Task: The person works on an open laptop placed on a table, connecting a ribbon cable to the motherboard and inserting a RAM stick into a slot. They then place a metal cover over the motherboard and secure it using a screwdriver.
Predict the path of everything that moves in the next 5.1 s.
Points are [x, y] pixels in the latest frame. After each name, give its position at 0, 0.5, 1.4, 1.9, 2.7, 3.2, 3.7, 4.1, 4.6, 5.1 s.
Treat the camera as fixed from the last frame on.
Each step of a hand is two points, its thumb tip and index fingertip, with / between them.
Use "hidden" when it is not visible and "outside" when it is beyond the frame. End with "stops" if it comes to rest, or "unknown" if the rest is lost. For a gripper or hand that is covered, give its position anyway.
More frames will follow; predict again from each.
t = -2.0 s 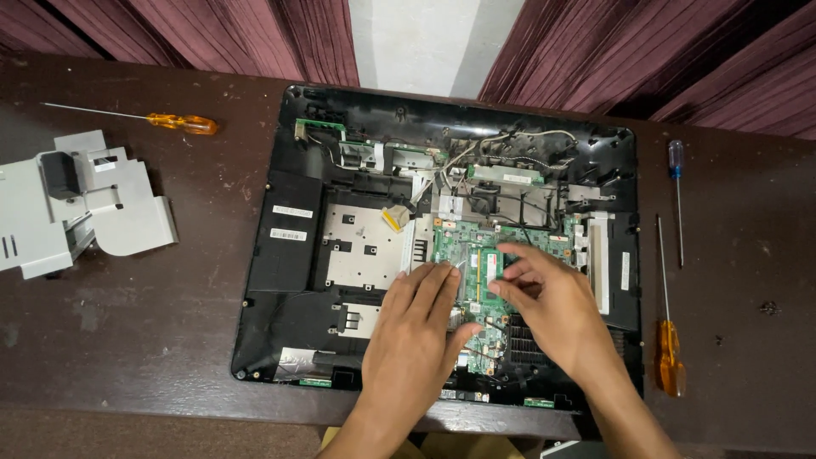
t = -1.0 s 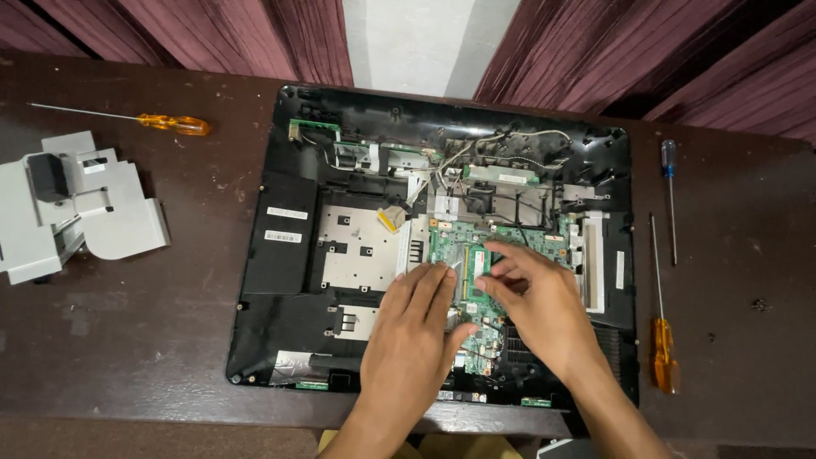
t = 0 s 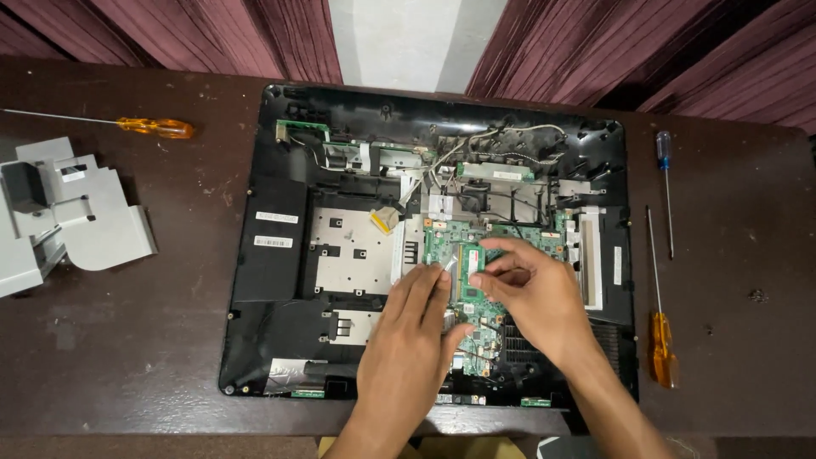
right hand: [472, 284]/[478, 245] [475, 284]/[481, 246] [470, 281]/[480, 239] [472, 283]/[486, 250] [473, 277]/[511, 233] [494, 284]/[487, 258] [504, 321]/[474, 283] [519, 313]/[482, 271] [538, 302]/[509, 260] [512, 319]/[473, 273]

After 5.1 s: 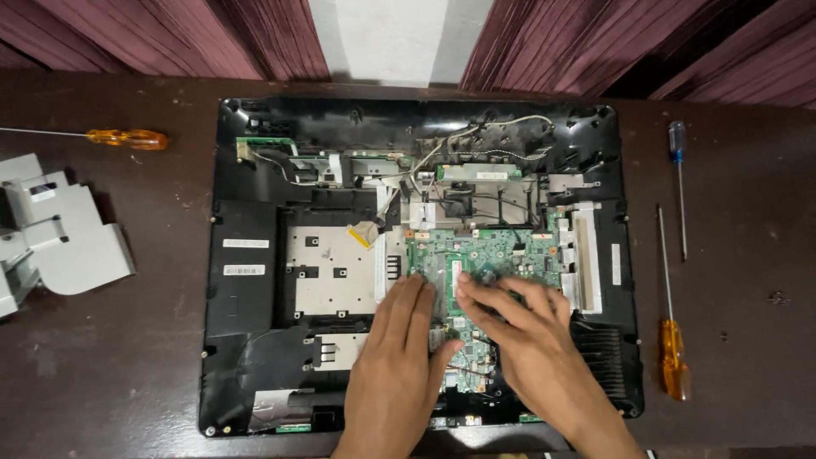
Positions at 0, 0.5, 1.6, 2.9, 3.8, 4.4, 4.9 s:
silver metal cover plate: [41, 236] [41, 236] [41, 236] [18, 247] [26, 259] [107, 397] [262, 395]
left hand: [463, 341]/[432, 288] [466, 338]/[432, 280] [477, 360]/[448, 300] outside outside [72, 397]/[5, 355] [255, 423]/[228, 379]
right hand: [501, 332]/[455, 290] [497, 337]/[458, 287] [496, 330]/[451, 279] [552, 349]/[540, 324] [599, 411]/[598, 389] [641, 414]/[637, 380] [573, 406]/[570, 370]

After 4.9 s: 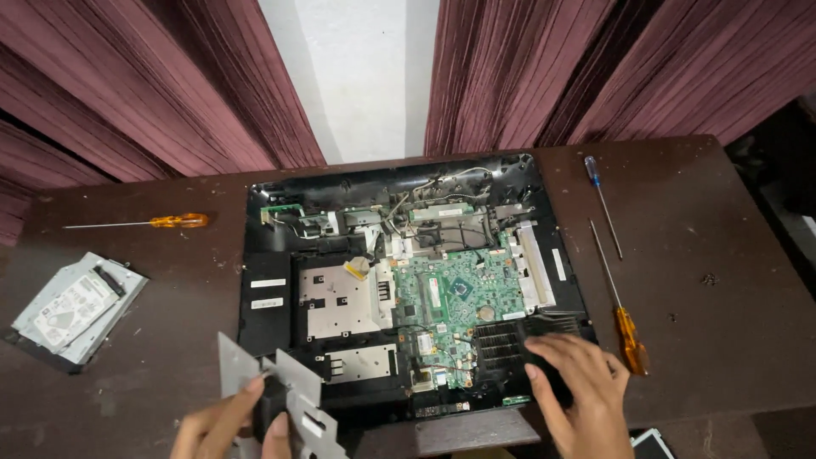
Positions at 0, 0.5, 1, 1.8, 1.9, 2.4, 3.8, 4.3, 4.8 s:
silver metal cover plate: [281, 402] [370, 395] [407, 394] [392, 403] [392, 403] [400, 403] [449, 365] [420, 389] [470, 363]
left hand: [276, 414]/[255, 378] [385, 401]/[379, 370] [418, 384]/[414, 353] [399, 404]/[389, 372] [401, 407]/[392, 377] [407, 408]/[394, 375] [439, 364]/[415, 334] [419, 366]/[394, 341] [473, 350]/[450, 322]
right hand: [530, 370]/[526, 345] [479, 276]/[472, 257] [490, 242]/[475, 237] [484, 183]/[475, 173] [483, 187]/[480, 169] [487, 206]/[476, 193] [524, 379]/[522, 348] [504, 400]/[496, 370] [490, 419]/[546, 350]

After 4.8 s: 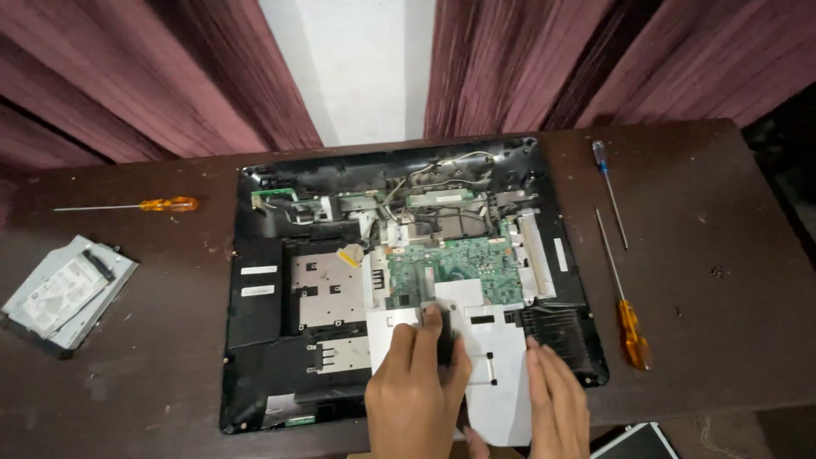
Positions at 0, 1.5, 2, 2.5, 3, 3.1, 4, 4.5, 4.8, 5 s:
silver metal cover plate: [453, 357] [676, 274] [666, 271] [613, 273] [580, 280] [563, 285] [593, 281] [480, 300] [506, 296] [583, 287]
left hand: [457, 343]/[435, 314] [434, 384]/[425, 370] stops
right hand: [473, 414]/[533, 345] [672, 337]/[764, 300] [659, 319]/[757, 291] [615, 328]/[702, 278] [592, 331]/[633, 286] [582, 331]/[613, 290] [605, 333]/[644, 291] [511, 346]/[521, 294] [534, 346]/[555, 297] [595, 343]/[634, 301]

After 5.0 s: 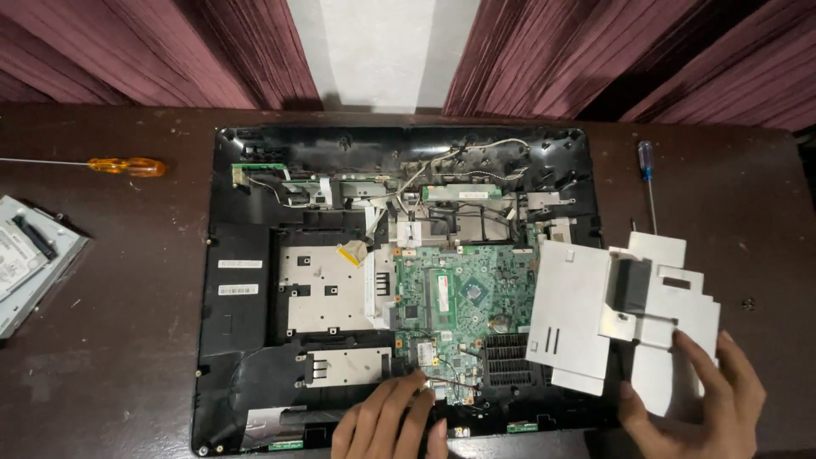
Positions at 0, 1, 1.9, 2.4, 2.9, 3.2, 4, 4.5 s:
silver metal cover plate: [618, 316] [520, 351] [481, 334] [482, 328] stops
left hand: [448, 417]/[434, 393] [389, 317]/[441, 298] [463, 366]/[451, 286] [455, 364]/[452, 284] [452, 391]/[451, 278] [454, 375]/[453, 273] [456, 379]/[458, 281] [456, 403]/[459, 284]
right hand: [624, 381]/[678, 343] [555, 415]/[586, 359] [509, 382]/[532, 326] [503, 380]/[529, 324] [496, 375]/[520, 320] [494, 372]/[517, 319] [499, 371]/[517, 311] [494, 313]/[475, 286]

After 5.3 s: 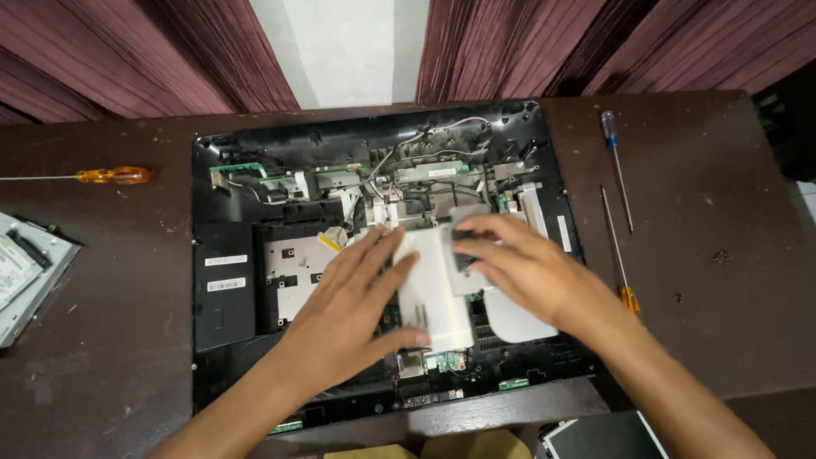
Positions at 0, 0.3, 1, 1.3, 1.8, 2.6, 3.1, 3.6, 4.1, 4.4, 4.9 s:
silver metal cover plate: [464, 280] [526, 243] [419, 306] [439, 297] [448, 297] [450, 297] [456, 293] [460, 291] [459, 293] stops
left hand: [427, 341]/[416, 257] [409, 320]/[405, 283] [320, 274]/[331, 251] [355, 289]/[374, 268] [411, 320]/[408, 279] [424, 343]/[413, 271] [427, 343]/[413, 266] [429, 346]/[410, 269] [430, 346]/[415, 267] [425, 347]/[427, 264] [433, 340]/[428, 273]
right hand: [475, 273]/[454, 246] [544, 234]/[526, 203] [421, 279]/[411, 267] [449, 278]/[429, 264] [469, 283]/[444, 264] [465, 289]/[443, 264] [514, 263]/[507, 221] [500, 271]/[488, 241] [498, 266]/[491, 241] [500, 268]/[489, 244] [561, 248]/[552, 228]

